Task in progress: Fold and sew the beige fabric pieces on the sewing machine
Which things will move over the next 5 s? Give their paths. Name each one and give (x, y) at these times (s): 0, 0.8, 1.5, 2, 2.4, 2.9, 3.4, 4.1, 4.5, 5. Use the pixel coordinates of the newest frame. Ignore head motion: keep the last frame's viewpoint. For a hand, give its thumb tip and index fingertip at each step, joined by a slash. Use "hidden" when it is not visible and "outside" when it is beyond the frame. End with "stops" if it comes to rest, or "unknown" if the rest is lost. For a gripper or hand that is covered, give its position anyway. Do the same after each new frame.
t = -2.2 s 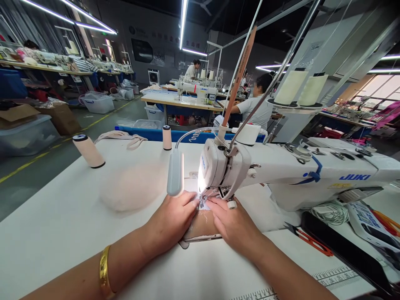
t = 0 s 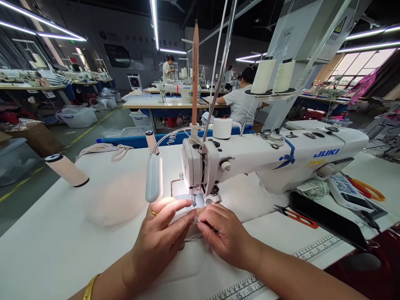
sheer beige fabric piece: (194, 233) (194, 233) (193, 233) (195, 233) (210, 274) (199, 245) (201, 247) (201, 240) (200, 230) (200, 225)
left hand: (184, 216)/(196, 214) (185, 215)/(198, 212) (182, 214)/(193, 218) (185, 215)/(194, 221) (204, 255)/(206, 267) (185, 224)/(190, 231) (188, 248)/(196, 239) (190, 242)/(199, 230) (190, 231)/(196, 225) (188, 227)/(194, 225)
right hand: (201, 221)/(204, 232) (200, 222)/(203, 232) (201, 221)/(203, 231) (203, 222)/(199, 226) (212, 255)/(217, 264) (199, 217)/(201, 221) (204, 225)/(196, 231) (205, 223)/(194, 225) (208, 217)/(196, 220) (209, 213)/(196, 212)

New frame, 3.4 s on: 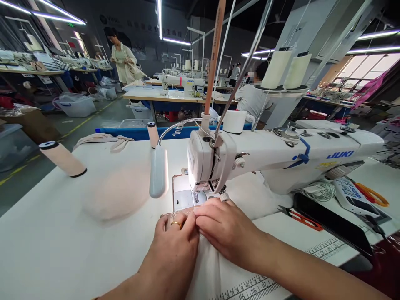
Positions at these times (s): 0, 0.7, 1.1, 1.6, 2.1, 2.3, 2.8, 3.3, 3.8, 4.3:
sheer beige fabric piece: (204, 245) (204, 238) (203, 227) (203, 222) (203, 222) (201, 222) (204, 210) (204, 219) (202, 225) (202, 226)
left hand: (189, 245)/(198, 236) (192, 239)/(201, 228) (192, 228)/(199, 223) (190, 224)/(196, 222) (192, 224)/(197, 217) (189, 220)/(198, 218) (194, 210)/(194, 216) (192, 217)/(198, 227) (188, 216)/(195, 230) (189, 219)/(200, 229)
right hand: (207, 223)/(199, 229) (208, 221)/(196, 222) (211, 215)/(199, 218) (212, 211)/(198, 209) (211, 211)/(200, 210) (200, 245)/(201, 227) (211, 204)/(207, 214) (210, 230)/(213, 238) (207, 225)/(207, 227) (206, 228)/(204, 231)

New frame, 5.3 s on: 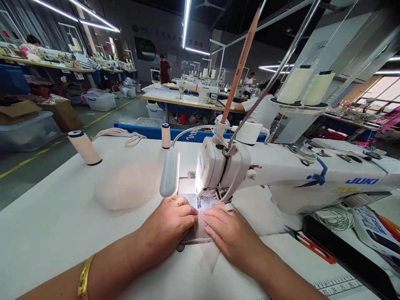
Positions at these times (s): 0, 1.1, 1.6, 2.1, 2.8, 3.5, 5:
sheer beige fabric piece: (202, 227) (201, 217) (201, 220) (203, 218) (201, 214) (191, 211) (103, 188)
left hand: (191, 217)/(199, 225) (195, 214)/(189, 209) (194, 226)/(191, 237) (198, 230)/(199, 241) (194, 219)/(200, 228) (184, 206)/(183, 218) unknown
right hand: (209, 225)/(200, 223) (212, 220)/(201, 215) (211, 227)/(203, 233) (213, 226)/(202, 227) (212, 215)/(201, 211) (210, 220)/(195, 217) (132, 159)/(138, 164)

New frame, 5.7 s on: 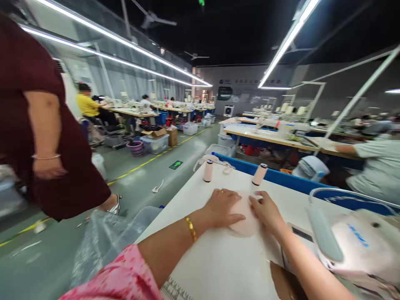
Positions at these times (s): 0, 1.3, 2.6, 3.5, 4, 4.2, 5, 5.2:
sheer beige fabric piece: (244, 215) (272, 212) stops
left hand: (243, 219)/(241, 200) outside outside outside (359, 298)/outside (358, 299)/(334, 295) outside/(334, 292) outside/(335, 291)
right hand: (248, 195)/(251, 193) outside outside outside (348, 295)/outside (349, 297)/outside (351, 297)/outside outside

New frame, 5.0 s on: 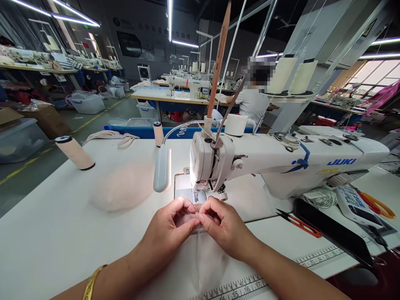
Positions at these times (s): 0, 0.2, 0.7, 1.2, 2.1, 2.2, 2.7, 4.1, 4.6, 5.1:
sheer beige fabric piece: (205, 246) (205, 246) (205, 245) (202, 240) (203, 228) (202, 226) (200, 227) (199, 205) stops
left hand: (202, 217)/(193, 220) (201, 217)/(193, 219) (201, 218)/(190, 228) (196, 213)/(196, 224) (194, 215)/(198, 215) (193, 215)/(198, 213) (198, 266)/(194, 234) (190, 215)/(191, 223) (190, 213)/(195, 219) (190, 210)/(196, 216)
right hand: (200, 217)/(203, 222) (202, 219)/(205, 224) (201, 216)/(206, 222) (204, 207)/(205, 212) (210, 207)/(199, 207) (210, 205)/(199, 204) (201, 240)/(200, 217) (210, 203)/(208, 212) stops

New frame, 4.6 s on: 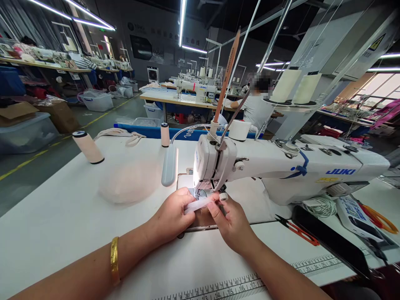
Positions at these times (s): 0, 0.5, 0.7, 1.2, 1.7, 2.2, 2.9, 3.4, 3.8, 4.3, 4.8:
sheer beige fabric piece: (199, 203) (199, 203) (200, 203) (199, 203) (200, 203) (200, 206) (201, 217) (201, 213) (198, 203) (199, 212) (199, 211)
left hand: (192, 210)/(196, 216) (191, 207)/(196, 213) (192, 207)/(195, 215) (193, 206)/(193, 215) (193, 205)/(196, 211) (196, 208)/(193, 219) (192, 221)/(196, 234) (192, 211)/(198, 218) (201, 201)/(192, 217) (190, 216)/(197, 226) (188, 212)/(197, 220)
right hand: (211, 201)/(209, 209) (211, 201)/(209, 208) (210, 201)/(208, 208) (208, 202)/(205, 209) (210, 201)/(207, 208) (211, 204)/(208, 211) (208, 227)/(208, 230) (201, 226)/(200, 215) (208, 203)/(202, 207) (213, 219)/(201, 223) (214, 217)/(200, 216)

